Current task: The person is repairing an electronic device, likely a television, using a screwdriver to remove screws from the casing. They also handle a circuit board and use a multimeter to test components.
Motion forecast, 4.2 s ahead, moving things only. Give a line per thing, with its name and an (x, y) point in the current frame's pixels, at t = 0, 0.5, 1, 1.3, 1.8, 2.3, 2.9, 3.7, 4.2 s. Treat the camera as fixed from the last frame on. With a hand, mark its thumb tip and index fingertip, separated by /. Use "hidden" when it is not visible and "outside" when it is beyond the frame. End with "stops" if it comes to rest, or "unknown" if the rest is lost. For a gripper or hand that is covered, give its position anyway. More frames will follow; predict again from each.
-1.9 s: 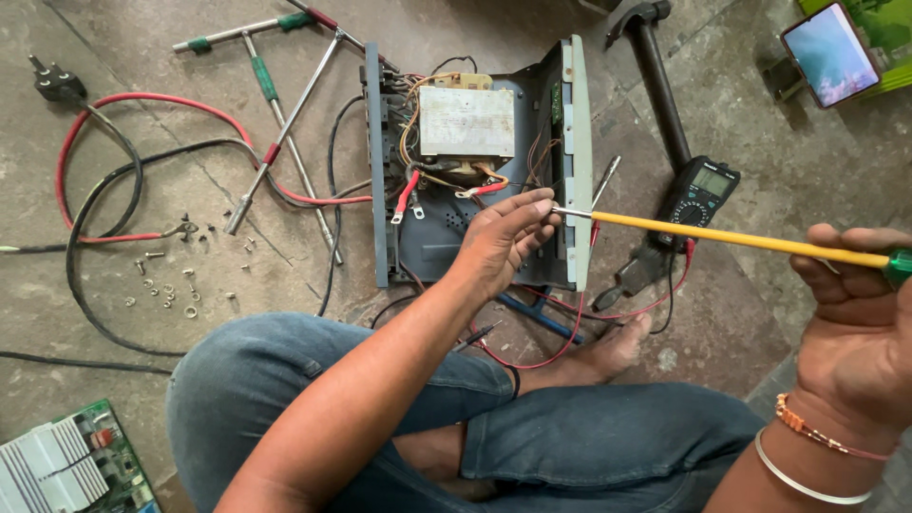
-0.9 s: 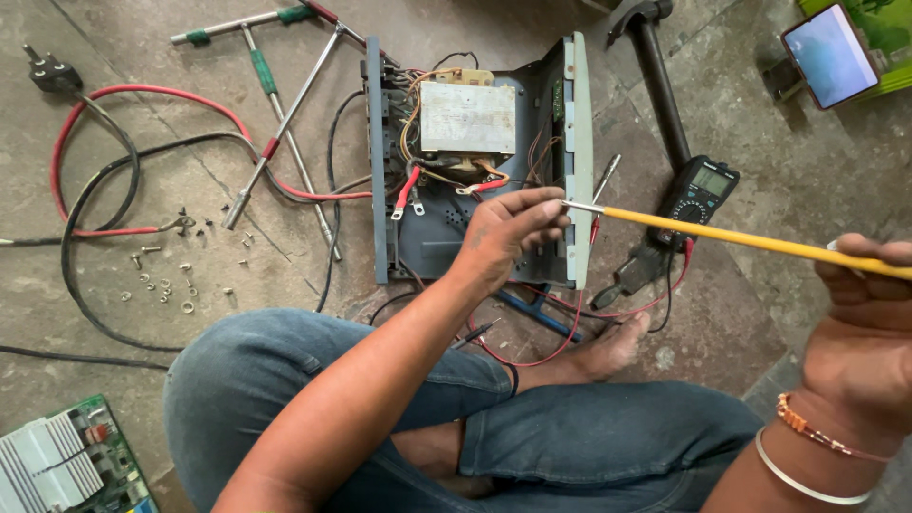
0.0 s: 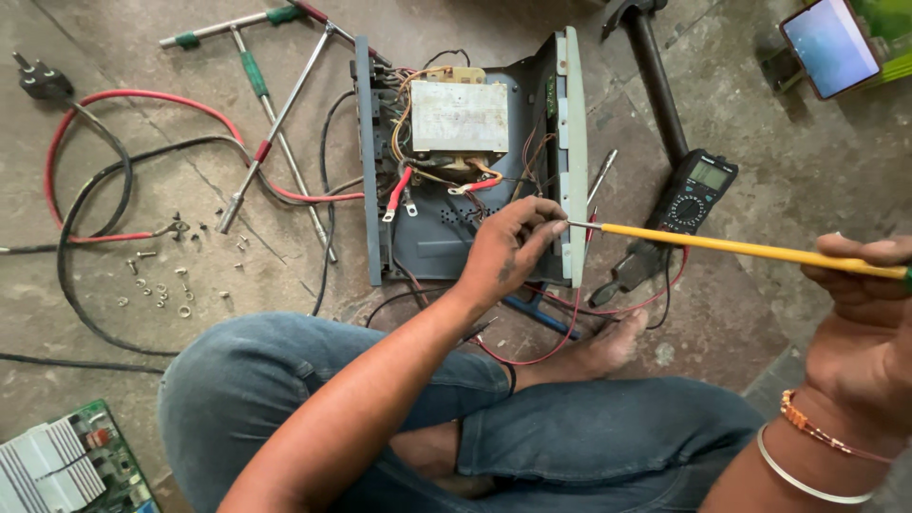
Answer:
yellow screwdriver with green handle: (812, 258) (791, 251) (773, 228) (753, 157) (747, 130) (736, 131) (743, 140) (743, 147) (761, 142)
left hand: (561, 229)/(559, 216) (556, 204)/(566, 192) (562, 210)/(571, 196) (560, 206)/(566, 192) (545, 198)/(547, 195) (547, 198)/(551, 204) (546, 196)/(550, 205) (551, 191)/(545, 190) (585, 205)/(590, 187)
right hand: outside/(862, 281) (878, 303)/(843, 265) (838, 251)/(841, 227) (744, 152)/(785, 120) (690, 140)/(693, 126) (658, 151)/(674, 134) (660, 150)/(687, 149) (684, 151)/(673, 133) (737, 140)/(742, 100)

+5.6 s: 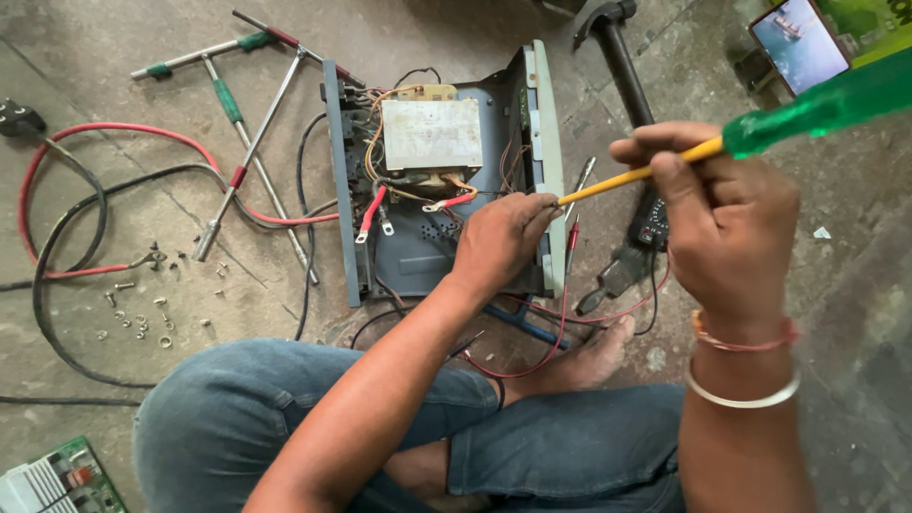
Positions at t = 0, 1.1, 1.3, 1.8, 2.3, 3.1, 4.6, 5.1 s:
yellow screwdriver with green handle: (712, 147) (709, 154) (706, 137) (723, 147) (724, 147) (742, 154) (698, 138) (623, 136)
left hand: (553, 216)/(554, 203) (553, 218)/(552, 206) (553, 216)/(550, 202) (552, 217)/(548, 204) (547, 217)/(523, 213) (524, 208)/(509, 179) (363, 75)/(351, 60) (355, 76)/(332, 66)
right hand: (660, 143)/(647, 134) (662, 159)/(645, 140) (652, 139)/(647, 122) (736, 140)/(728, 120) (727, 133)/(708, 101) (753, 145)/(732, 116) (829, 167)/(792, 142) (755, 167)/(726, 138)

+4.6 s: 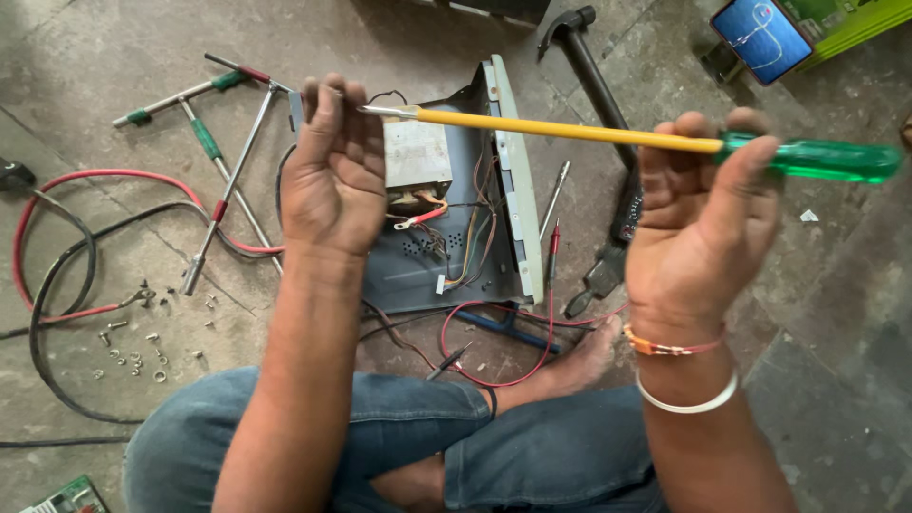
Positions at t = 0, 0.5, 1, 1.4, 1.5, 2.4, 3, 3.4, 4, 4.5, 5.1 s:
yellow screwdriver with green handle: (641, 138) (575, 141) (579, 135) (666, 113) (683, 112) (694, 113) (641, 113) (617, 41) (601, 18) (601, 33) (602, 27)
left hand: (323, 103)/(311, 90) (316, 105)/(294, 97) (326, 104)/(310, 98) (365, 119)/(351, 99) (383, 126)/(370, 102) (492, 137)/(508, 113) (514, 147)/(510, 134) (510, 145)/(498, 147) (521, 136)/(512, 117) (526, 131)/(524, 117) (528, 125)/(521, 106)
right hand: (761, 157)/(729, 135) (699, 161)/(673, 135) (700, 153)/(675, 130) (796, 131)/(762, 113) (828, 129)/(788, 107) (689, 117)/(694, 85) (626, 120)/(643, 81) (568, 70)/(568, 38) (556, 69)/(564, 46) (547, 63)/(540, 47) (543, 60)/(569, 57)

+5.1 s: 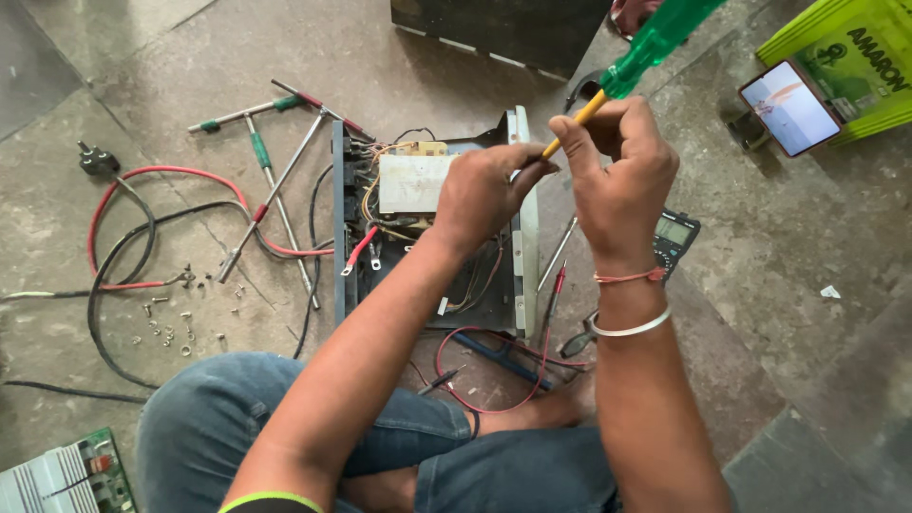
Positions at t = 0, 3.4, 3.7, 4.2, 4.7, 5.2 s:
yellow screwdriver with green handle: (610, 88) hidden (654, 60) outside outside outside
left hand: (549, 166)/(544, 150) (724, 42)/(707, 49) (698, 31)/(668, 52) outside outside outside/(224, 512)
right hand: (557, 113)/(581, 112) (577, 133)/(582, 150) (558, 144)/(566, 105) (540, 204)/(567, 188) (539, 211)/(551, 217) (576, 317)/(581, 292)

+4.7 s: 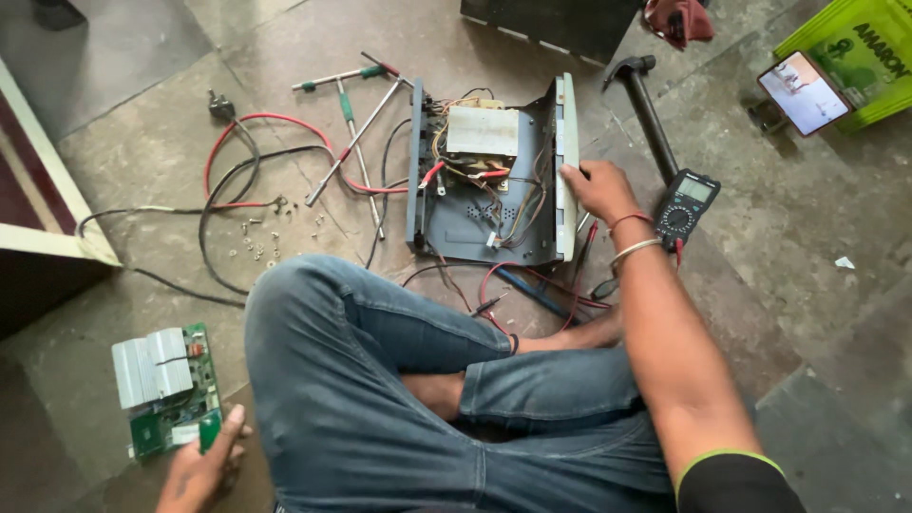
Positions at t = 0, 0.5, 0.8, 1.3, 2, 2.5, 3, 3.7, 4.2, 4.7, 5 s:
yellow screwdriver with green handle: (209, 432) (235, 488) outside outside stops
left hand: (237, 418)/(243, 439) (277, 461)/(271, 440) (280, 454)/(268, 445) (273, 454)/(260, 429) (310, 480)/(266, 424) (296, 501)/(234, 443) (294, 474)/(244, 432) (298, 400)/(230, 375) (362, 276)/(328, 279) (405, 286)/(382, 273) (438, 263)/(414, 246)
right hand: (563, 169)/(573, 180) (593, 254)/(598, 241) (592, 269)/(590, 258) (599, 273)/(612, 267) (555, 294)/(558, 255) (555, 316)/(554, 273) (537, 240)/(539, 200) (559, 205)/(577, 197) (565, 212)/(579, 205) (561, 215)/(576, 210) (557, 213)/(585, 198)

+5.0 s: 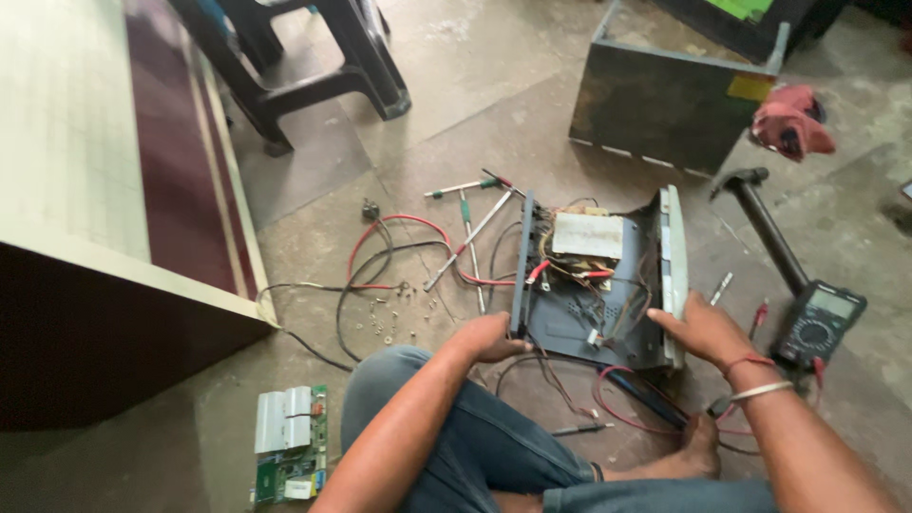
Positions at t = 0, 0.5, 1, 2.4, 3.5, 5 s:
green circuit board with silver heatsinks: (291, 443) (291, 443) (291, 443) (300, 426) (567, 376) (571, 391)
left hand: (525, 351)/(505, 331) (523, 334)/(506, 321) (520, 338)/(509, 325) (323, 418)/(260, 401) (568, 360)/(592, 332) (588, 384)/(572, 334)
right hand: (653, 315)/(686, 304) (646, 316)/(683, 304) (649, 320)/(682, 303) (615, 378)/(622, 355) (612, 392)/(620, 321) (607, 377)/(613, 361)

